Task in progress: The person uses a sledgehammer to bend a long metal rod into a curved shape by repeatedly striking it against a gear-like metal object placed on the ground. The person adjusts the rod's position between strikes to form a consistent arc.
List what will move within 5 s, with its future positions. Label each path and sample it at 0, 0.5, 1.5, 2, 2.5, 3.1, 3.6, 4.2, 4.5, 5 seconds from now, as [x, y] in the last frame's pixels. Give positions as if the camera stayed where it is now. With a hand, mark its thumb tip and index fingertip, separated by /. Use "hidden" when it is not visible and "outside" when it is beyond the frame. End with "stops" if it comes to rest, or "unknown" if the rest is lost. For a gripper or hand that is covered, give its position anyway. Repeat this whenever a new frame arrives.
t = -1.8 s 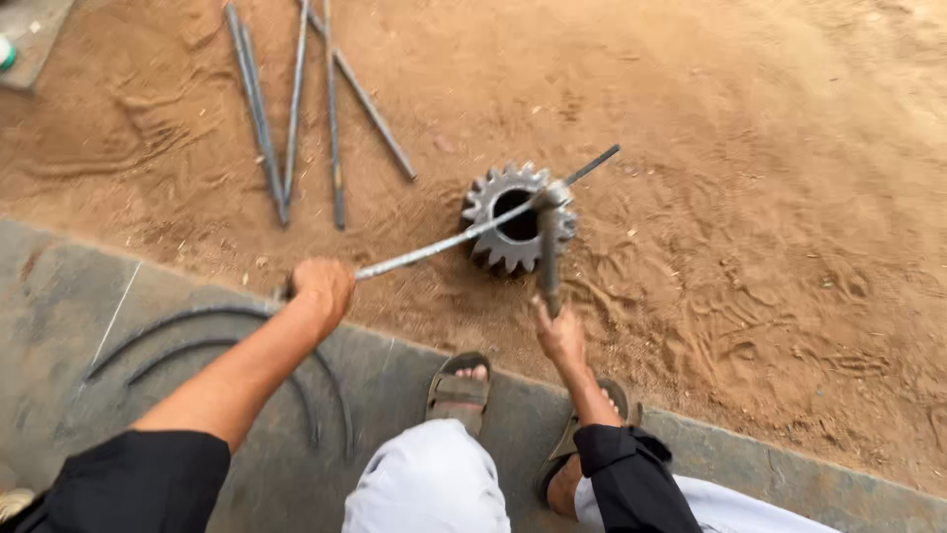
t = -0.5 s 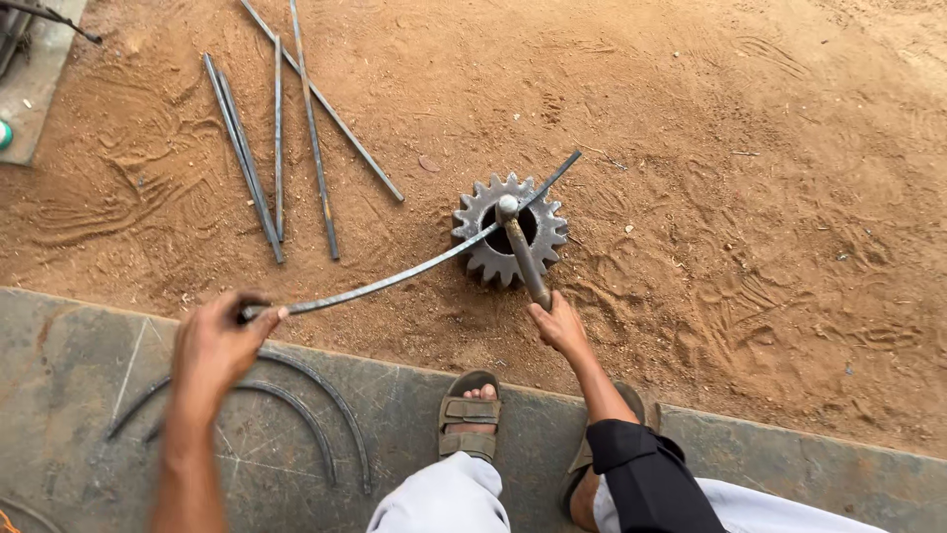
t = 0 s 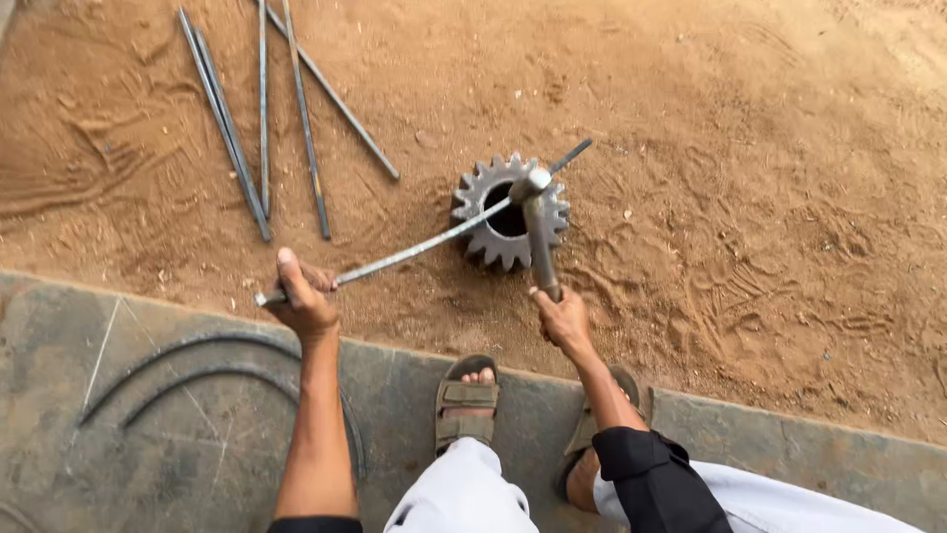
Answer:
long curved metal rod: [436, 240] [431, 255] [401, 263] [373, 259] [367, 257] [366, 270] [365, 274] [371, 276] [376, 282] [403, 327]
sledgehammer with wooden handle: [539, 230] [832, 288] [544, 244] [761, 231] [652, 149] [598, 206] [671, 226] [613, 200] [555, 242] [537, 287]
left hand: [281, 261]/[308, 288] [282, 285]/[308, 314] [257, 259]/[286, 294] [214, 223]/[248, 262] [209, 194]/[240, 249] [217, 206]/[245, 264] [218, 224]/[247, 275] [221, 231]/[254, 283] [231, 230]/[261, 283] [218, 327]/[232, 349]
right hand: [532, 287]/[539, 292] [622, 223]/[635, 221] [534, 288]/[540, 291] [585, 230]/[591, 235] [582, 250]/[591, 251] [567, 283]/[573, 285] [583, 237]/[588, 248] [573, 252]/[579, 249] [559, 313]/[559, 308] [520, 342]/[527, 346]

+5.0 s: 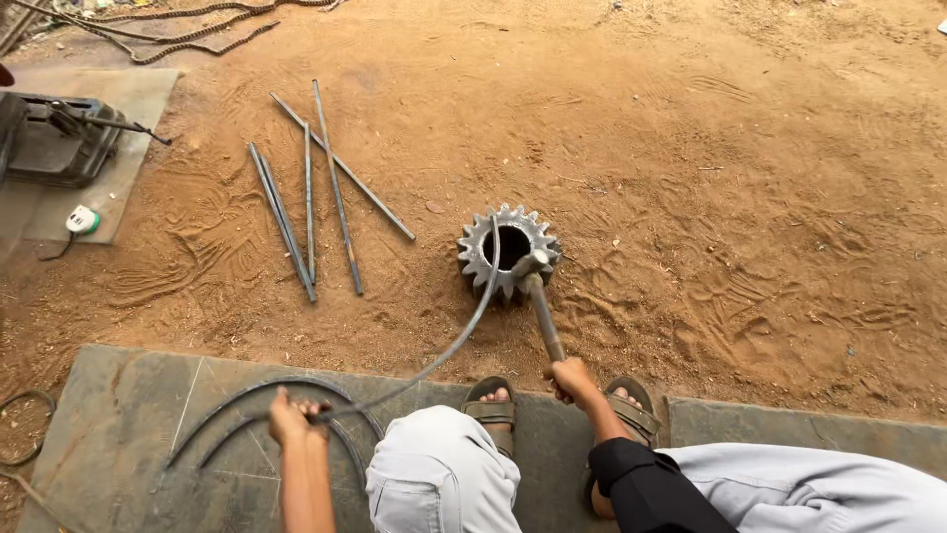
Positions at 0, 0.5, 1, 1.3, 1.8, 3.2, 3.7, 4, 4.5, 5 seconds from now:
long curved metal rod: [432, 366] [425, 373] [364, 320] [488, 236] [482, 322] [491, 278] [493, 264] [494, 264] [474, 276] [466, 276]
sledgehammer with wooden handle: [543, 311] [550, 309] [567, 307] [567, 307] [567, 307] [588, 304] [701, 221] [646, 249] [634, 207] [556, 268]
left hand: [277, 377]/[289, 394] [271, 384]/[281, 408] [218, 265]/[244, 286] [323, 353]/[342, 352] [320, 372]/[338, 386] [358, 315]/[382, 332] [370, 319]/[394, 335] [372, 323]/[398, 341] [357, 317]/[383, 338] [339, 316]/[367, 337]
right hand: [542, 371]/[549, 375] [539, 359]/[548, 366] [449, 301]/[456, 280] [455, 279]/[451, 281] [487, 298]/[478, 308] [598, 351]/[591, 375] [637, 302]/[643, 296] [582, 281]/[590, 279] [615, 293]/[619, 294] [557, 328]/[567, 326]

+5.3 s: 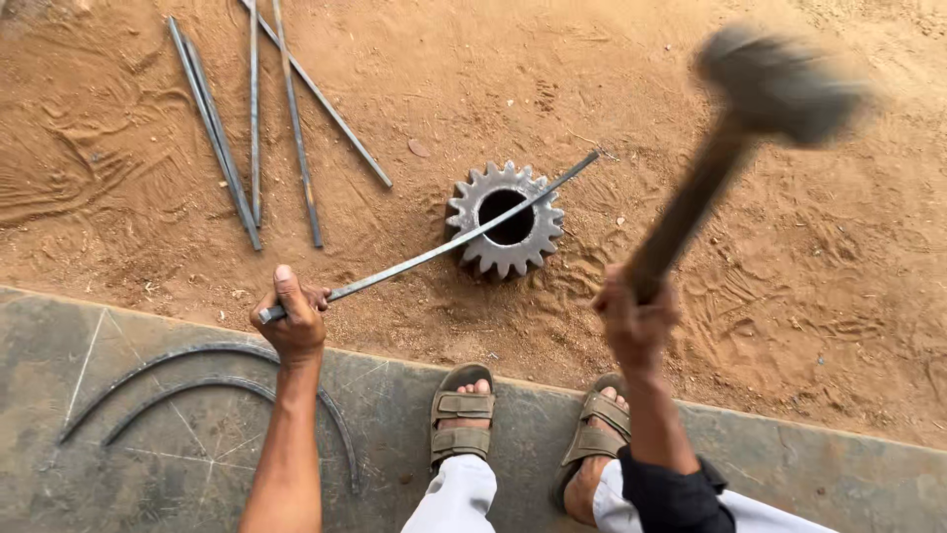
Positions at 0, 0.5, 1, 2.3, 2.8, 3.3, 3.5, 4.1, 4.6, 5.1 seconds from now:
long curved metal rod: [436, 252] [420, 253] [411, 261] [373, 265] [365, 258] [367, 266] [367, 266] [424, 316] [438, 313] [442, 306]
sledgehammer with wooden handle: [710, 175] [560, 242] [705, 233] [670, 185] [569, 183] [539, 224] [542, 215] [531, 297] [546, 352] [552, 348]
left hand: [285, 270]/[318, 300] [270, 273]/[303, 305] [256, 269]/[283, 308] [217, 214]/[239, 269] [212, 177]/[222, 243] [214, 184]/[222, 251] [216, 187]/[232, 254] [243, 302]/[250, 318] [253, 297]/[266, 317] [281, 225]/[289, 266]
right hand: [612, 271]/[618, 268] [530, 299]/[540, 312] [562, 244]/[570, 254] [557, 243]/[561, 254] [543, 276]/[548, 270] [531, 293]/[537, 288] [541, 287]/[546, 282] [520, 364]/[526, 371] [523, 386]/[527, 398] [531, 361]/[560, 349]

